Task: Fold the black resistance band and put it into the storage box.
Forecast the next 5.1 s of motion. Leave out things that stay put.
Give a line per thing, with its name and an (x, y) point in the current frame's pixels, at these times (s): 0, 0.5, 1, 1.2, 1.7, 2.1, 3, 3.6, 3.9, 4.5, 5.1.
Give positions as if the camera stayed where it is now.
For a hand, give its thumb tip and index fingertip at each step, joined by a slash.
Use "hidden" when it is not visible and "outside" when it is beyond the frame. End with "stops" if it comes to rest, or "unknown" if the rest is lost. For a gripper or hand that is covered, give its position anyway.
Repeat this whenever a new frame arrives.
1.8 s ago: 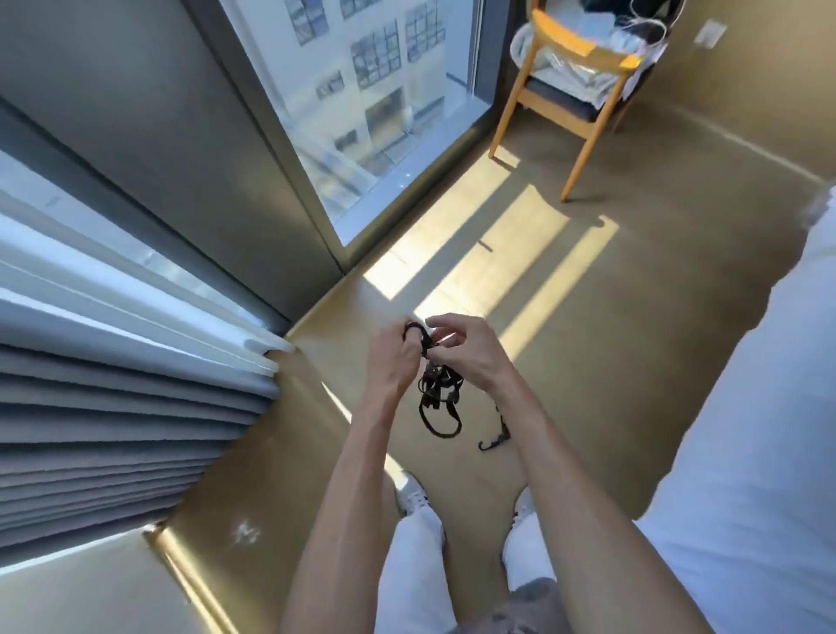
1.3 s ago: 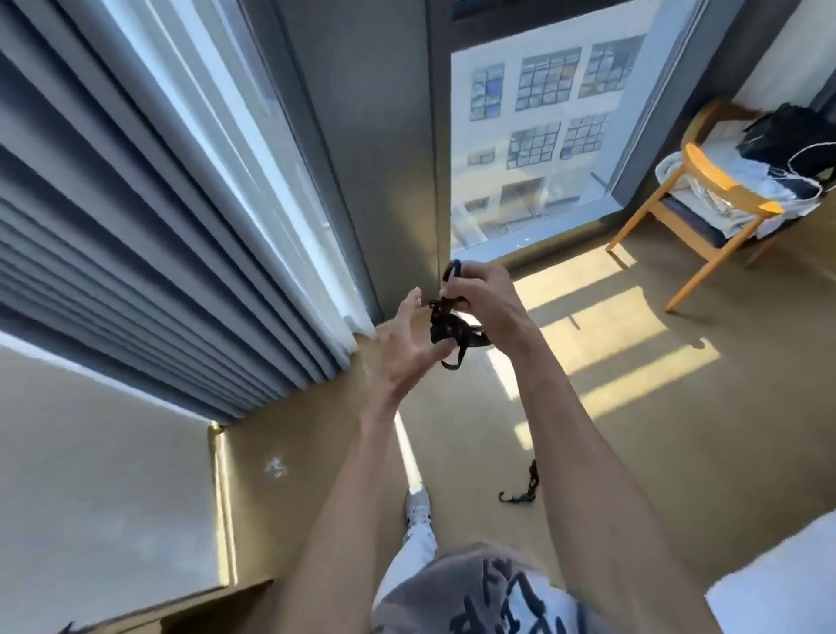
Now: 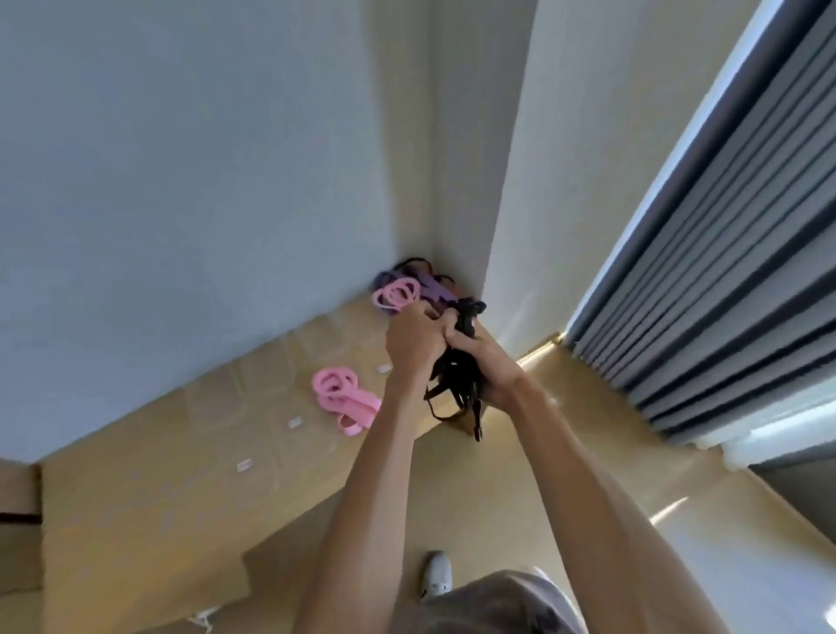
black resistance band with hooks: (458, 363) (369, 413) (391, 370) (385, 369) stops
left hand: (449, 317)/(441, 328) (345, 403)/(357, 403) (377, 374)/(383, 378) (371, 373)/(380, 375) (435, 340)/(437, 335) (679, 438)/(687, 440) outside outside outside outside outside
right hand: (438, 336)/(430, 345) (353, 395)/(358, 395) (387, 358)/(388, 350) (386, 360)/(388, 350) (484, 349)/(483, 332) (706, 486)/(712, 467) outside outside outside outside outside

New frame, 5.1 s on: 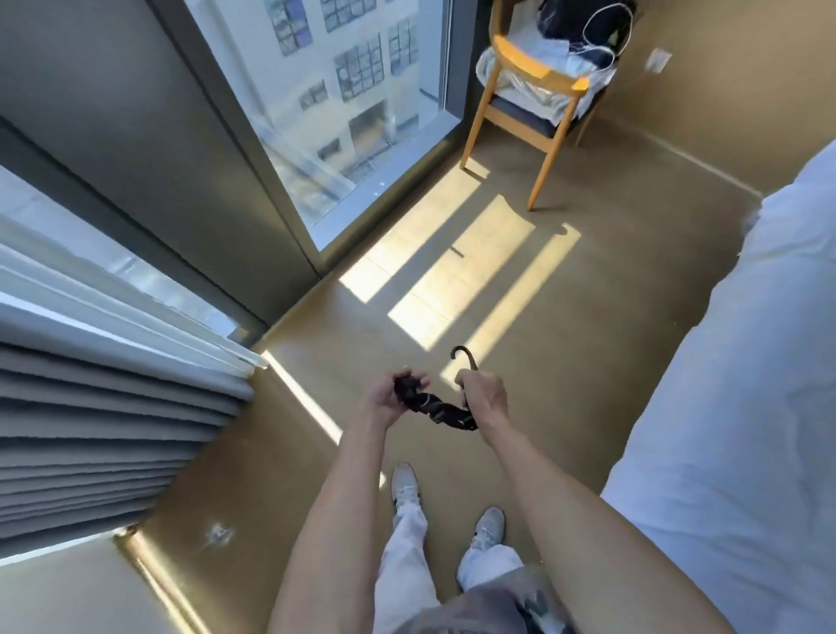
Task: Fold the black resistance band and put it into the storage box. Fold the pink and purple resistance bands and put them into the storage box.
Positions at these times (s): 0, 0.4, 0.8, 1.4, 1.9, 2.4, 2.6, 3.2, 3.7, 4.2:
black resistance band with hooks: (441, 408) (380, 384) (260, 450) outside outside outside outside outside outside hidden
left hand: (410, 374)/(415, 375) (339, 385)/(327, 382) (277, 518)/(275, 505) outside outside outside outside outside outside outside
right hand: (458, 376)/(457, 391) (392, 341)/(382, 359) (219, 446)/(225, 477) outside outside outside outside outside outside outside

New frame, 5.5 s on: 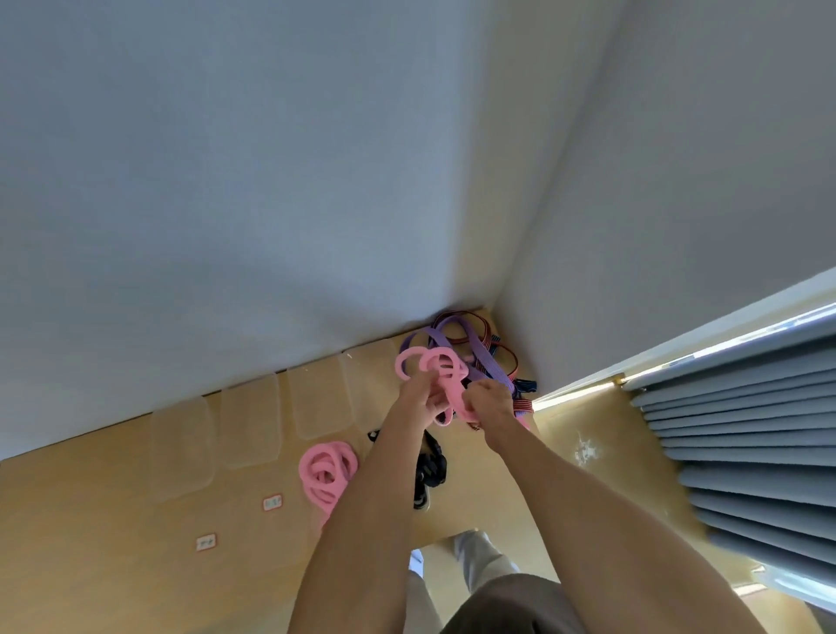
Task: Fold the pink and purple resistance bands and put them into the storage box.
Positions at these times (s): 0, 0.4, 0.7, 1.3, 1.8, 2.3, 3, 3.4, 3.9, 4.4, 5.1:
pink figure-eight resistance band: (449, 378) (456, 373) (451, 381) (458, 383) (461, 382) (456, 373) (419, 386) (396, 418) (335, 527) (304, 571) (229, 559)
left hand: (438, 382)/(441, 380) (453, 373)/(456, 368) (446, 388)/(448, 375) (439, 386)/(438, 371) (432, 364)/(435, 371) (428, 367)/(429, 347) (405, 366)/(409, 359) (371, 403)/(372, 394) (294, 543)/(305, 517) (246, 598)/(259, 568) (170, 584)/(179, 566)
right hand: (472, 406)/(463, 399) (465, 394)/(464, 393) (456, 368)/(458, 376) (463, 393)/(462, 378) (467, 375)/(463, 381) (466, 373)/(458, 377) (413, 381)/(420, 390) (375, 460)/(389, 449) (331, 589)/(347, 562) outside/(307, 612) (212, 617)/(233, 590)

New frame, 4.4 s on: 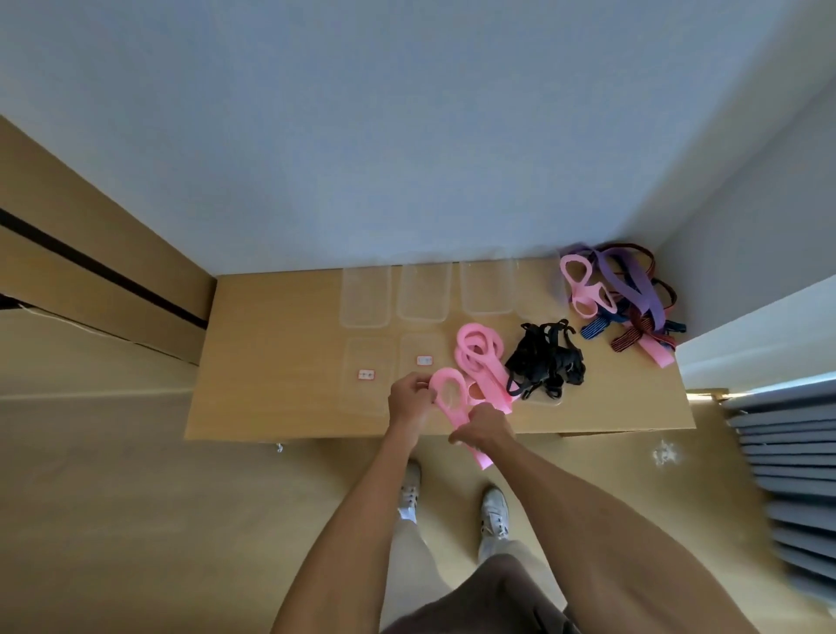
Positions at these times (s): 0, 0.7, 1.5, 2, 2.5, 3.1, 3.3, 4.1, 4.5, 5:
pink figure-eight resistance band: (458, 409) (393, 389) (427, 364) (424, 372) stops
pink figure-eight resistance band: (587, 289) (587, 289) (587, 289) (587, 289) (594, 288) (602, 278) (609, 262) (531, 244) (514, 262) (525, 280)
left hand: (429, 400)/(438, 384) (362, 378)/(368, 369) (400, 337)/(406, 338) (540, 295)/(548, 296) (592, 260)/(586, 255) (614, 247)/(611, 252) (614, 241)/(609, 249) (537, 186)/(542, 186) (502, 242)/(506, 241) (529, 231)/(528, 252)
right hand: (450, 443)/(468, 432) (388, 414)/(401, 404) (432, 372)/(444, 370) (581, 332)/(586, 329) (616, 300)/(622, 306) (620, 276)/(625, 276) (626, 245)/(634, 240) (547, 225)/(539, 216) (546, 240)/(538, 258) (524, 260)/(512, 267)

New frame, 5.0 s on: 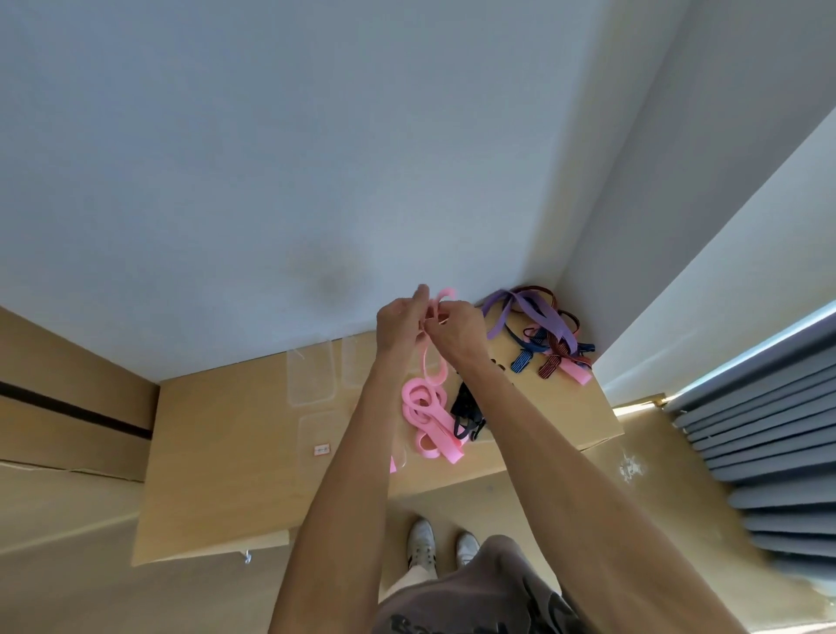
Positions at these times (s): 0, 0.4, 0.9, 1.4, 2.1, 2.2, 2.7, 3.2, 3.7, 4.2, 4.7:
pink figure-eight resistance band: (435, 333) (435, 334) (390, 403) (372, 425) (385, 427) stops
pink figure-eight resistance band: (575, 371) (575, 371) (575, 371) (575, 371) (575, 371) (575, 371) (575, 371) (566, 360) (557, 348) (548, 320) (554, 344)
red and black striped band: (554, 358) (554, 358) (554, 358) (554, 358) (554, 358) (554, 358) (554, 358) (557, 348) (541, 328) hidden hidden
left hand: (426, 294)/(429, 310) (420, 322)/(430, 310) (360, 380)/(367, 368) (351, 405)/(355, 398) (404, 341)/(412, 338) (430, 328)/(438, 325) (532, 345)/(537, 349) (554, 359)/(561, 362) (531, 333)/(533, 329) (552, 312)/(560, 319) (545, 344)/(546, 339)
right hand: (428, 317)/(421, 324) (452, 328)/(455, 324) (395, 424)/(405, 426) (381, 441)/(383, 433) (441, 367)/(439, 353) (462, 355)/(461, 342) (568, 371)/(570, 360) (570, 350)/(574, 353) (566, 314)/(566, 319) (554, 304)/(561, 307) (571, 329)/(572, 328)

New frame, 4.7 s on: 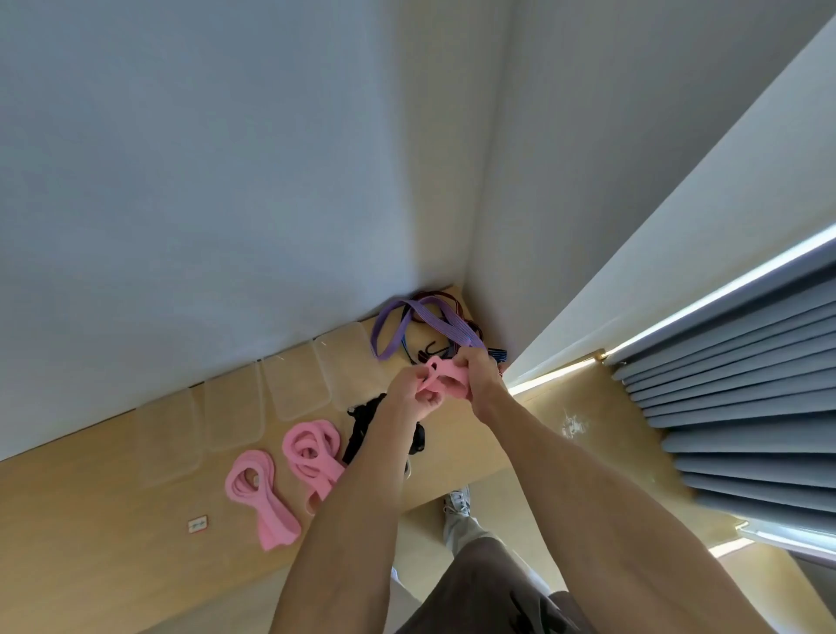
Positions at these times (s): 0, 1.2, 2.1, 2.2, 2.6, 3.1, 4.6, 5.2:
pink figure-eight resistance band: (443, 379) (435, 353) (425, 367) (423, 362) (426, 366) (381, 393) (281, 517) (281, 517)
left hand: (431, 382)/(434, 373) (424, 357)/(436, 347) (399, 330)/(408, 341) (400, 331)/(411, 335) (397, 336)/(413, 346) (343, 366)/(353, 363) (203, 469)/(216, 460) (358, 362)/(355, 373)
right hand: (455, 367)/(456, 367) (448, 353)/(445, 353) (433, 350)/(430, 346) (432, 345)/(430, 340) (427, 337)/(418, 328) (382, 396)/(383, 403) (273, 496)/(283, 476) (411, 386)/(410, 378)

